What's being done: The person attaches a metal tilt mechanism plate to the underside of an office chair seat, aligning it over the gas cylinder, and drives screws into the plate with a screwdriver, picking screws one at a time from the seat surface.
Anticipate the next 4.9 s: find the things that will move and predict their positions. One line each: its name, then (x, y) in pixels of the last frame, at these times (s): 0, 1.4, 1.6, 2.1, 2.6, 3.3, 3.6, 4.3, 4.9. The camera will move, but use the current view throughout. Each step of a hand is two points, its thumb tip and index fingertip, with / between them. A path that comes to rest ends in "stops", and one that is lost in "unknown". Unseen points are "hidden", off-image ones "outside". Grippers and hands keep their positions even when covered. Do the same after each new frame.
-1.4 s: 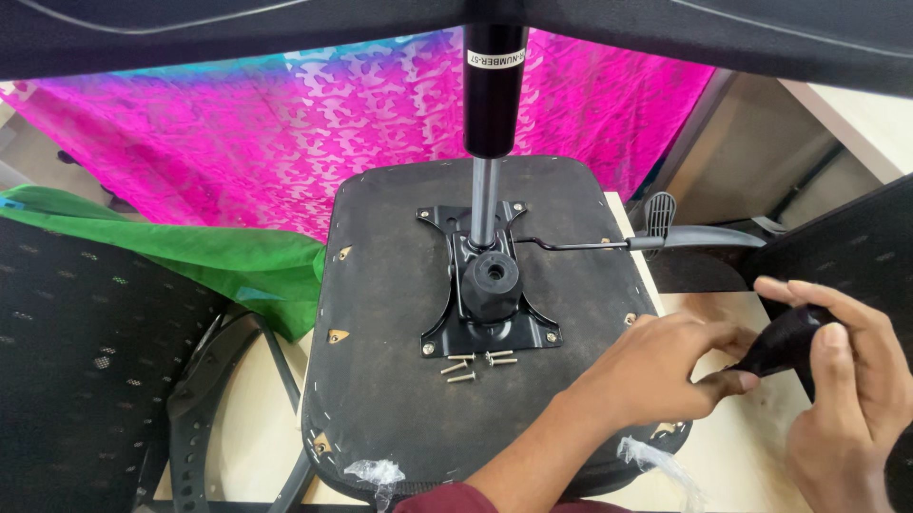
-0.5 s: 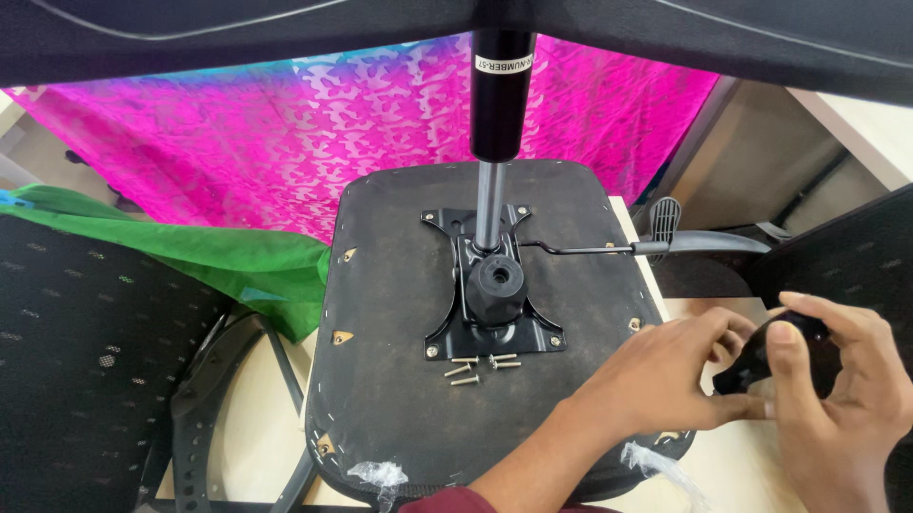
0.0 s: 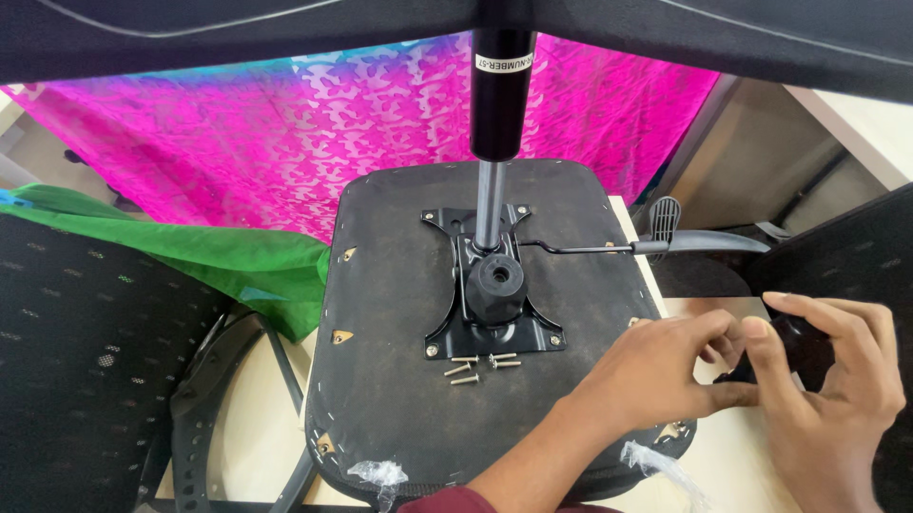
left hand: (762, 401)/(718, 365) (764, 391)/(750, 339) (765, 395)/(732, 354) (769, 398)/(753, 354) (764, 394)/(714, 368) (769, 397)/(735, 349) (759, 403)/(736, 335) (773, 407)/(740, 367) (761, 409)/(748, 341)
right hand: (771, 325)/(782, 299) (805, 326)/(793, 294) (775, 321)/(783, 300) (800, 328)/(781, 306) (814, 340)/(789, 300) (768, 325)/(777, 306) (771, 323)/(782, 297) (819, 336)/(799, 319) (790, 335)/(794, 316)

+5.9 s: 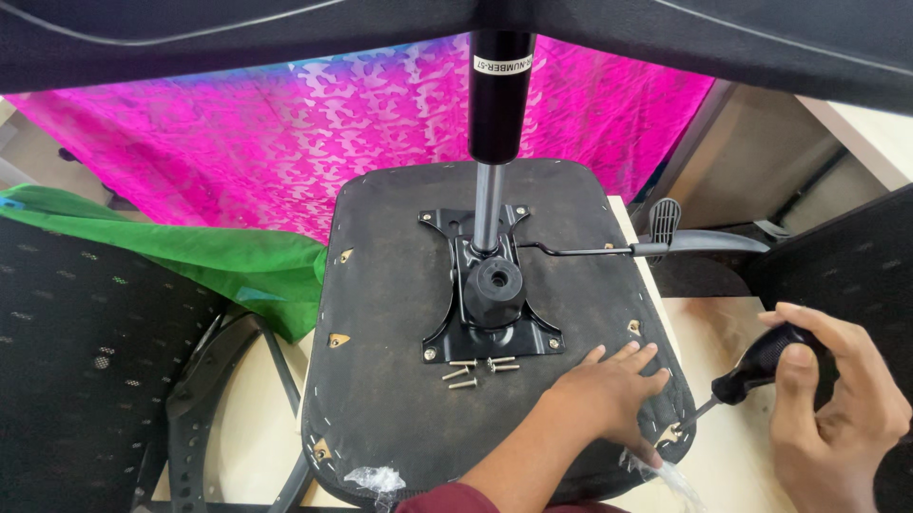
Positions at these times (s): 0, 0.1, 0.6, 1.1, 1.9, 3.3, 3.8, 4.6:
black-handled screwdriver: (747, 373) (748, 374) (741, 347) (628, 290) (589, 275) (599, 313) stops
silver screw: (505, 368) (505, 368) (505, 368) (505, 368) hidden (640, 322) stops
left hand: (651, 474)/(666, 373) (650, 473)/(666, 373) (766, 400)/(745, 323) (630, 304)/(614, 296) (599, 283)/(580, 283) (612, 328)/(592, 327) stops
right hand: (791, 343)/(794, 315) (789, 344)/(794, 323) (781, 315)/(807, 299) (597, 353)/(598, 326) (538, 384)/(536, 371) (637, 328)/(644, 318) (634, 328)/(644, 321) (624, 319)/(650, 292)

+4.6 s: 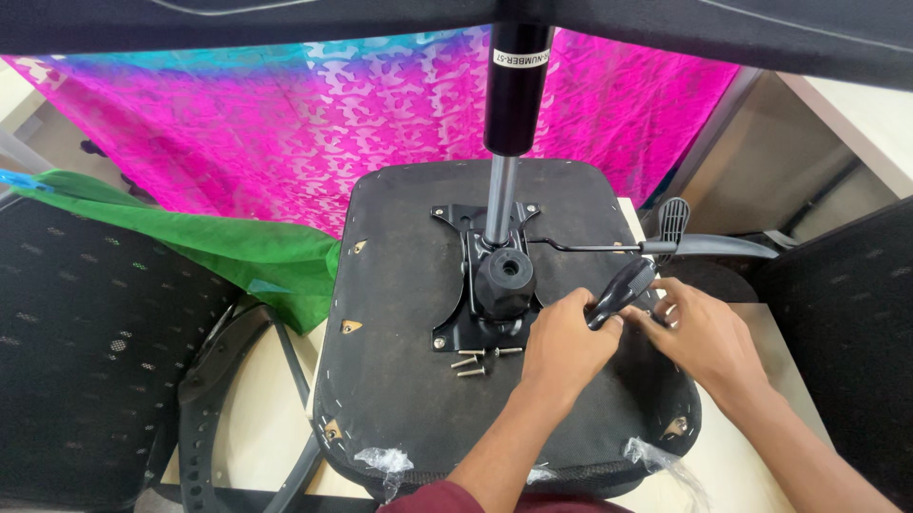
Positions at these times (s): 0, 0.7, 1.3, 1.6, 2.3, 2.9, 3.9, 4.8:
black-handled screwdriver: (605, 306) (734, 251) (734, 260) (736, 263) (709, 257) (708, 253) stops
left hand: (616, 320)/(596, 317) (667, 325)/(638, 258) (657, 368)/(636, 302) (654, 369)/(635, 306) (657, 362)/(633, 304) (657, 363)/(632, 306) (657, 365)/(631, 308) (663, 345)/(639, 290)
right hand: (629, 316)/(655, 290) (739, 240)/(824, 183) (730, 248)/(808, 204) (740, 247)/(821, 209) (731, 224)/(751, 187) (768, 208)/(747, 173) (750, 204)/(738, 174) (755, 202)/(735, 177)

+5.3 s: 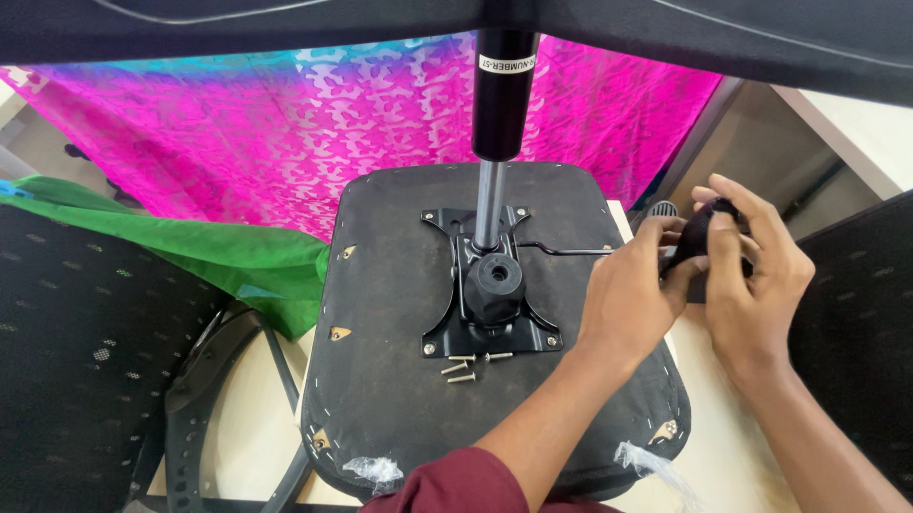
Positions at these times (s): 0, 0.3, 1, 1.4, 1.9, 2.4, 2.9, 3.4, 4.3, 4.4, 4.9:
left hand: (706, 254)/(682, 222) (710, 270)/(683, 238) (700, 282)/(673, 258) (693, 282)/(673, 257) (694, 283)/(681, 240) (694, 288)/(680, 238) (696, 286)/(675, 263) (698, 284)/(686, 251) (696, 287)/(670, 239) (696, 282)/(676, 256) (697, 279)/(685, 253)
right hand: (722, 224)/(712, 193) (725, 223)/(707, 193) (701, 221)/(711, 206) (701, 222)/(707, 206) (717, 229)/(704, 205) (696, 218)/(700, 191) (705, 229)/(713, 211) (728, 234)/(712, 196) (686, 223)/(700, 203) (696, 232)/(701, 214) (723, 232)/(712, 202)

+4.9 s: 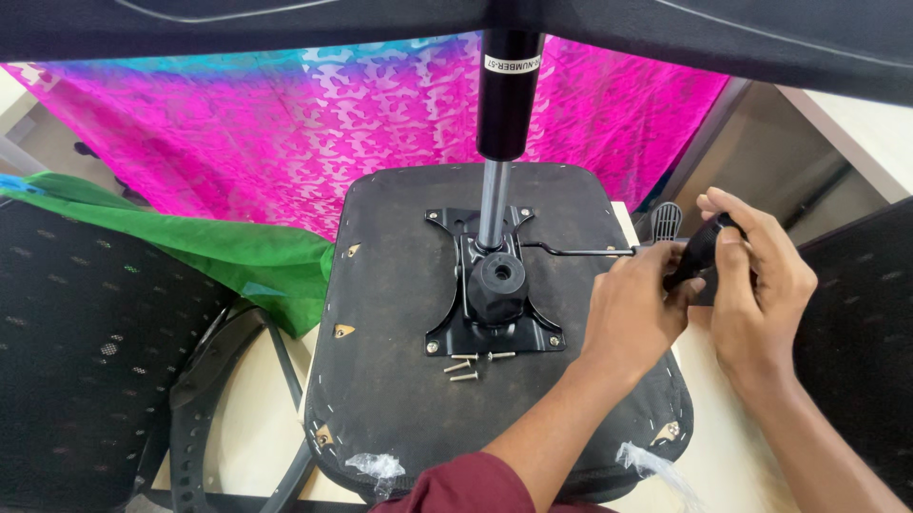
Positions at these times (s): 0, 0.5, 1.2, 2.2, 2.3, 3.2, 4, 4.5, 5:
left hand: (699, 280)/(688, 254) (696, 283)/(680, 240) (694, 279)/(683, 244) (698, 286)/(680, 245) (693, 280)/(684, 237) (698, 295)/(676, 231) (699, 290)/(668, 216) (701, 289)/(678, 249) (706, 284)/(669, 259)
right hand: (725, 233)/(714, 203) (699, 226)/(700, 203) (723, 235)/(714, 210) (716, 226)/(705, 205) (724, 235)/(714, 199) (707, 220)/(705, 192) (711, 232)/(704, 204) (692, 225)/(702, 207) (726, 225)/(699, 200)

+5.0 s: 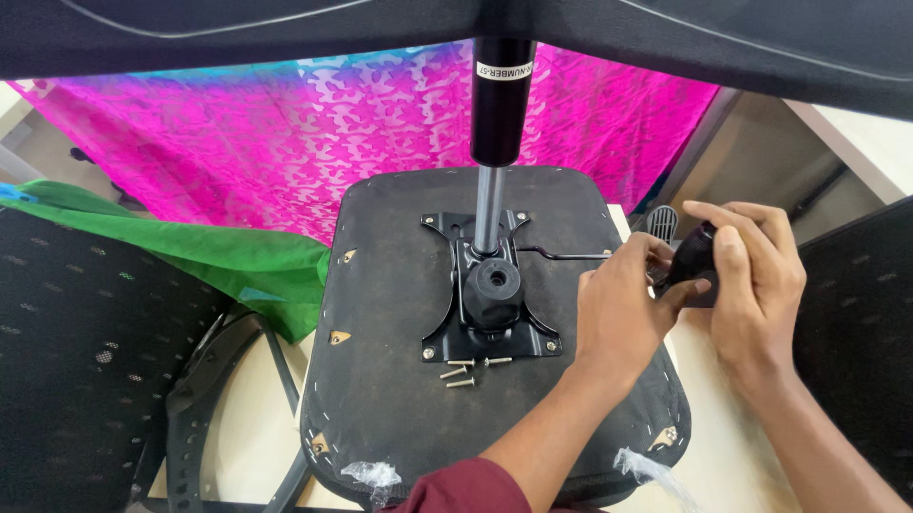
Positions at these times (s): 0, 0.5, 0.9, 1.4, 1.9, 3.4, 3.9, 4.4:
left hand: (704, 288)/(667, 263) (696, 283)/(674, 256) (698, 279)/(679, 246) (697, 286)/(658, 211) (695, 288)/(671, 251) (699, 287)/(668, 255) (695, 278)/(672, 242) (696, 273)/(671, 227)
right hand: (722, 230)/(695, 205) (725, 246)/(708, 208) (719, 246)/(707, 206) (684, 236)/(691, 207) (688, 243)/(695, 220) (677, 245)/(689, 216) (714, 238)/(695, 212) (700, 240)/(694, 209)

